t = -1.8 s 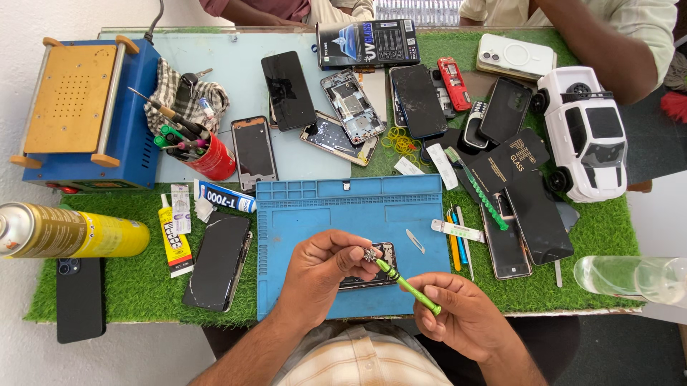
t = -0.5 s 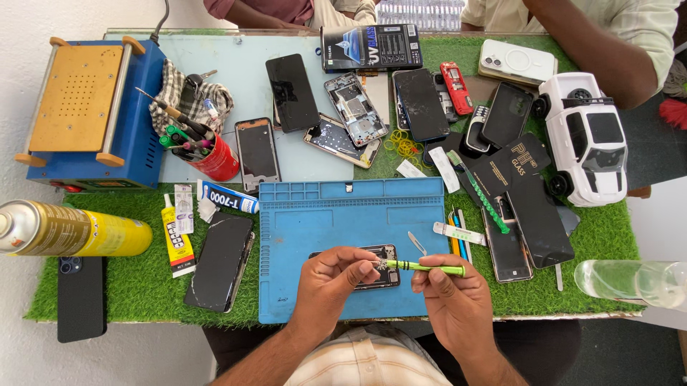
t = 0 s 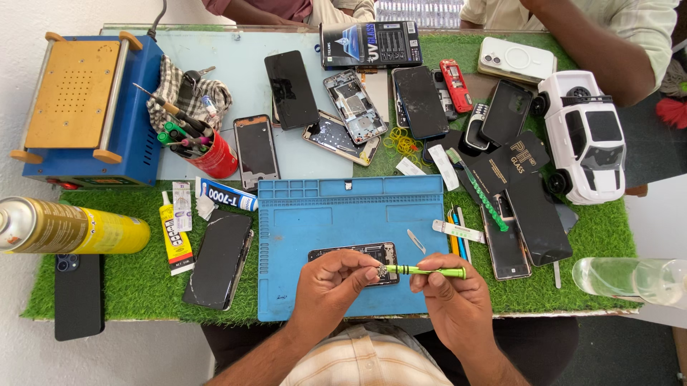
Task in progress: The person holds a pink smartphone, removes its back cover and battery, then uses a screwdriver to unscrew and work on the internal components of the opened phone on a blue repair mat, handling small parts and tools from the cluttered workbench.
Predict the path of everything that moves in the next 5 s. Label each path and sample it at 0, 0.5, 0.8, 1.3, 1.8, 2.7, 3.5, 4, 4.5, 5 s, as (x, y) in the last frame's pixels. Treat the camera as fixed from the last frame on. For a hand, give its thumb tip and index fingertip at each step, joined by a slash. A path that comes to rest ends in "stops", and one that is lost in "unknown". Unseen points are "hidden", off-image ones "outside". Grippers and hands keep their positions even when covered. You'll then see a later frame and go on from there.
green precision screwdriver: (425, 270) (439, 243) (431, 242) (418, 245) (399, 238) (404, 235) (406, 237) (414, 236) (415, 238) (406, 240)
left hand: (372, 273)/(375, 268) (358, 270)/(353, 246) (343, 302)/(330, 256) (347, 304)/(334, 258) (348, 303)/(338, 258) (343, 301)/(333, 257) (339, 285)/(334, 250) (359, 266)/(359, 256) (371, 246)/(371, 241) (363, 241)/(370, 231)
right hand: (439, 276)/(424, 267) (437, 245)/(448, 225) (424, 243)/(443, 221) (409, 248)/(423, 223) (403, 242)/(397, 220) (403, 241)/(399, 214) (400, 247)/(401, 216) (405, 244)/(424, 209) (408, 245)/(427, 214) (397, 249)/(405, 222)

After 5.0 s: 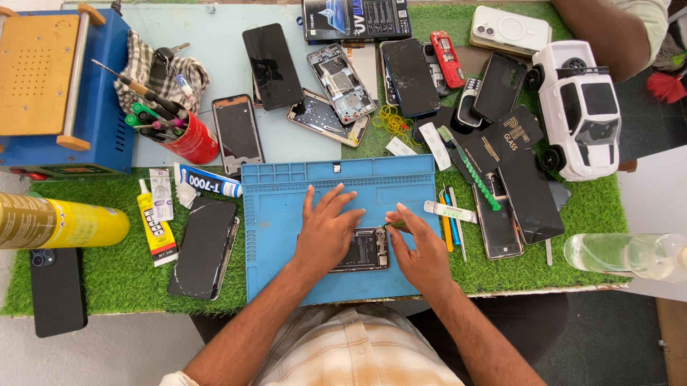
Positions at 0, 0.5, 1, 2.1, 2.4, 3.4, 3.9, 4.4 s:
green precision screwdriver: (397, 223) (382, 229) (388, 226) (399, 227) (402, 228) (397, 229) (385, 230) (384, 228)
left hand: (355, 225)/(361, 215) (362, 264)/(358, 242) (363, 260)/(360, 239) (28, 163)/(11, 129) (28, 174)/(10, 143) (46, 173)/(7, 135) (55, 297)/(12, 300) (343, 194)/(337, 189)
right hand: (389, 232)/(397, 204) (387, 235)/(378, 212) (392, 230)/(388, 203) (398, 240)/(409, 207) (397, 239)/(408, 207) (393, 239)/(400, 211) (388, 236)/(382, 211) (390, 234)/(382, 206)

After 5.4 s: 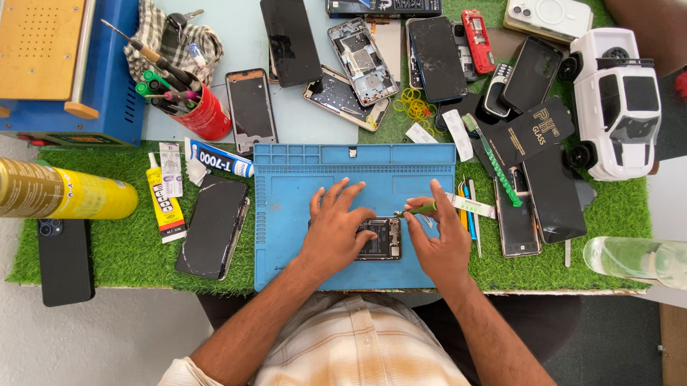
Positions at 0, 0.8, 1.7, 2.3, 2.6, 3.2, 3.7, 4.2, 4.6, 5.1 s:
green precision screwdriver: (418, 209) (413, 216) (425, 244) (404, 243) (400, 244) (406, 242) (408, 241) (408, 241) (405, 240) (413, 238)
left hand: (375, 238)/(372, 220) (360, 217)/(358, 212) (368, 266)/(362, 227) stops
right hand: (407, 218)/(434, 182) (404, 222)/(429, 192) (417, 250)/(439, 224) (404, 253)/(410, 234) (404, 250)/(402, 237) (406, 250)/(406, 226) (412, 248)/(410, 223) (412, 249)/(411, 222) (408, 246)/(411, 223) (406, 246)/(425, 216)

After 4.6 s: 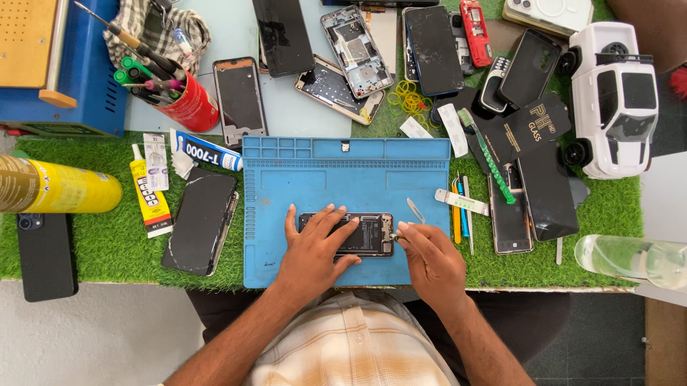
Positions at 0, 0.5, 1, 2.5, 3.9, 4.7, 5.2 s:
green precision screwdriver: (397, 236) (405, 234) (426, 223) (390, 234) (390, 238) (404, 237) (420, 236)
left hand: (358, 262)/(354, 222) (359, 262)/(353, 224) (367, 235)/(368, 233) (354, 261)/(347, 223) (354, 261)/(347, 223) (354, 259)/(347, 222) (373, 257)/(371, 239)
right hand: (401, 242)/(403, 219) (399, 242)/(418, 212) (415, 234)/(455, 199) (391, 254)/(384, 239) (391, 246)/(390, 220) (404, 236)/(414, 212) (416, 241)/(439, 211)

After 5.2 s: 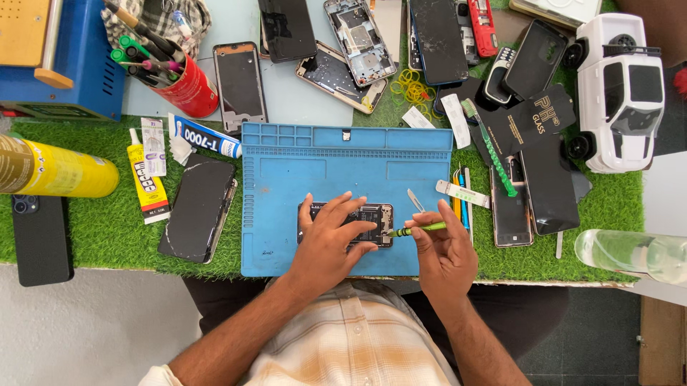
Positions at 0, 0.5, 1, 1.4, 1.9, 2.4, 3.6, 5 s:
green precision screwdriver: (420, 228) (423, 226) (408, 247) (395, 247) (394, 246) (393, 245) (404, 233) (436, 224)
left hand: (372, 249)/(370, 231) (352, 195)/(355, 190) (341, 235)/(337, 212) (349, 253)/(344, 209) (349, 253)/(343, 211) (349, 253)/(343, 212) (356, 247)/(346, 210) (346, 193)/(348, 186)
right hand: (416, 233)/(439, 203) (420, 228)/(444, 202) (407, 249)/(421, 229) (392, 253)/(402, 241) (386, 261)/(378, 247) (395, 252)/(395, 233) (403, 243)/(407, 217) (429, 231)/(462, 199)

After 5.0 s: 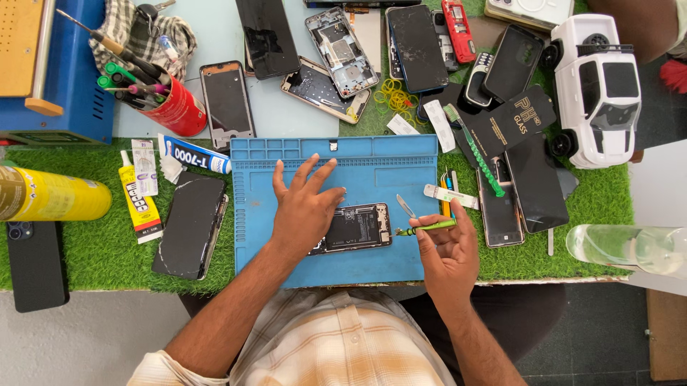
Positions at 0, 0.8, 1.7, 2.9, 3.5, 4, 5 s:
green precision screwdriver: (428, 227) (401, 245) (398, 246) (398, 243) (423, 228) (406, 223) (414, 226)
left hand: (338, 202)/(340, 195) (350, 255)/(341, 221) (351, 253)/(343, 220) (347, 261)/(342, 222) (355, 258)/(349, 226) (352, 240)/(352, 235) (321, 263)/(301, 212)
right hand: (422, 235)/(452, 201) (399, 252)/(408, 232) (400, 253)/(404, 235) (399, 252)/(398, 227) (410, 237)/(438, 199) (398, 227)/(427, 191) (406, 230)/(426, 207)

